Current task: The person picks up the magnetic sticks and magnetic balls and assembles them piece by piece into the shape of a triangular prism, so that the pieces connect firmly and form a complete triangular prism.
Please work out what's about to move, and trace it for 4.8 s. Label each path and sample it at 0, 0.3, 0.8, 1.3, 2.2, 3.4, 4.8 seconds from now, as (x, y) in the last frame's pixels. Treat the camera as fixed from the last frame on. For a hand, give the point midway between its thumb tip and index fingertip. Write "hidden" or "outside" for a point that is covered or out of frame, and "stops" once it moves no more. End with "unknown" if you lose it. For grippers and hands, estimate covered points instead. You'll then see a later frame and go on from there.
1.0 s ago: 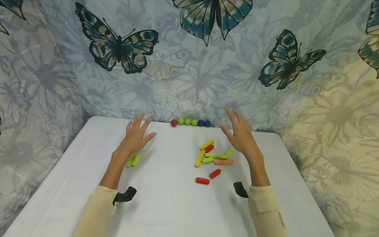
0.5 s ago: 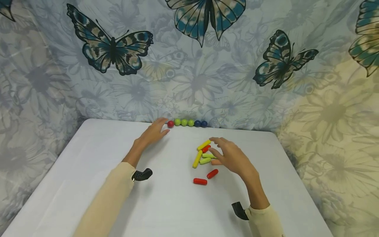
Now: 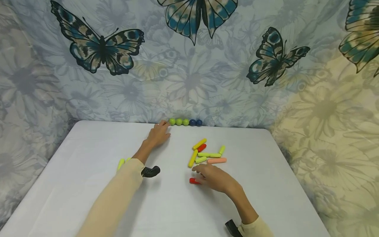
red magnetic ball: (163, 131) (162, 135) (161, 169) (162, 187) (164, 184) (163, 187) (164, 184)
short red magnetic stick: (195, 181) (196, 181) (189, 182) (174, 187) (173, 185) (177, 187) (177, 187)
blue magnetic ball: (199, 122) (199, 122) (199, 122) (199, 122) (199, 122) (198, 125) (187, 185)
left hand: (174, 129) (169, 135) (171, 173) (173, 192) (177, 188) (176, 191) (176, 187)
right hand: (200, 178) (198, 185) (194, 185) (177, 189) (182, 189) (201, 124) (193, 183)

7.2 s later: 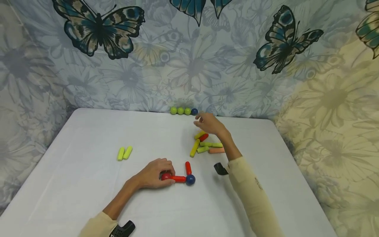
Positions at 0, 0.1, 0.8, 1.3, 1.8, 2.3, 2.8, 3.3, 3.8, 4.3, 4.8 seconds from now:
blue magnetic ball: (194, 112) (194, 112) (188, 129) (183, 158) (189, 156) stops
short lime magnetic stick: (128, 153) (128, 153) (128, 153) (128, 153) (128, 153) (128, 153) (128, 153) (128, 153) (140, 156) (152, 160) (165, 164)
left hand: (179, 180) (179, 181) (179, 182) (180, 182) (178, 180) (179, 180) (179, 179) (179, 180) (149, 149) (144, 153) (171, 161)
right hand: (200, 122) (200, 116) (189, 129) (186, 161) (190, 158) (192, 157) (200, 159) (194, 182) stops

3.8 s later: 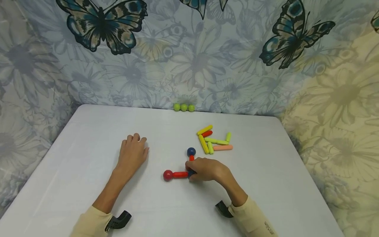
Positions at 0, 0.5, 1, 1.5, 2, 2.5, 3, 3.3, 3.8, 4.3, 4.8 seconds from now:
blue magnetic ball: (191, 152) (191, 152) (191, 152) (191, 152) (182, 152) stops
short lime magnetic stick: (143, 153) (155, 157) (167, 161) (174, 161) (176, 160) (178, 160) stops
left hand: (151, 146) (147, 150) (174, 158) (179, 162) (181, 162) (182, 162) (183, 164) (182, 164) (181, 169) (178, 174) (178, 173)
right hand: (195, 180) (194, 180) (194, 178) (195, 174) (191, 175) (194, 172) (194, 171) (194, 171) (196, 174) stops

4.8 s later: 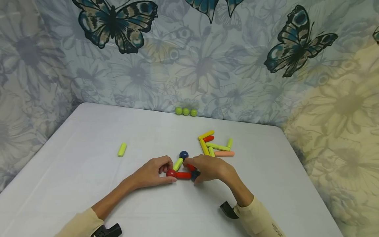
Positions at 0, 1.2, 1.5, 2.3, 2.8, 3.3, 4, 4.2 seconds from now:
short lime magnetic stick: (212, 151) (212, 151) (212, 151) (212, 153) (214, 152) (177, 167) stops
right hand: (195, 178) (198, 179) (197, 173) (214, 161) (216, 158) (182, 169) (179, 173) (178, 172)

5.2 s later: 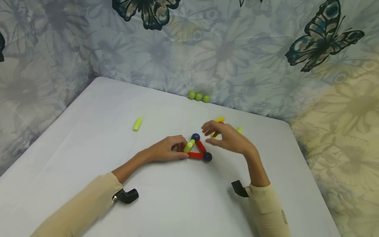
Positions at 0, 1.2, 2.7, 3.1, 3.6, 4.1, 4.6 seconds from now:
short lime magnetic stick: (239, 130) (234, 124) (215, 152) stops
green magnetic ball: (206, 99) (206, 99) (206, 99) (209, 99) (208, 105) (211, 112) (219, 145)
right hand: (210, 136) (237, 127) (219, 148) (215, 101) (212, 106) (215, 115) (222, 151)

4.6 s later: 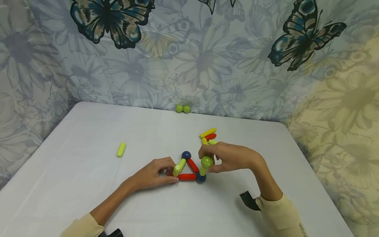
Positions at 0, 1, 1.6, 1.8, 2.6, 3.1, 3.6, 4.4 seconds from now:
green magnetic ball: (179, 109) (179, 109) hidden hidden (177, 163) stops
long lime magnetic stick: (213, 142) (213, 142) (213, 142) (213, 142) (213, 142) (213, 142) (213, 142) (221, 147)
right hand: (211, 168) (205, 180) (205, 180) (205, 180) (204, 180) (208, 172) (227, 149) (228, 146)

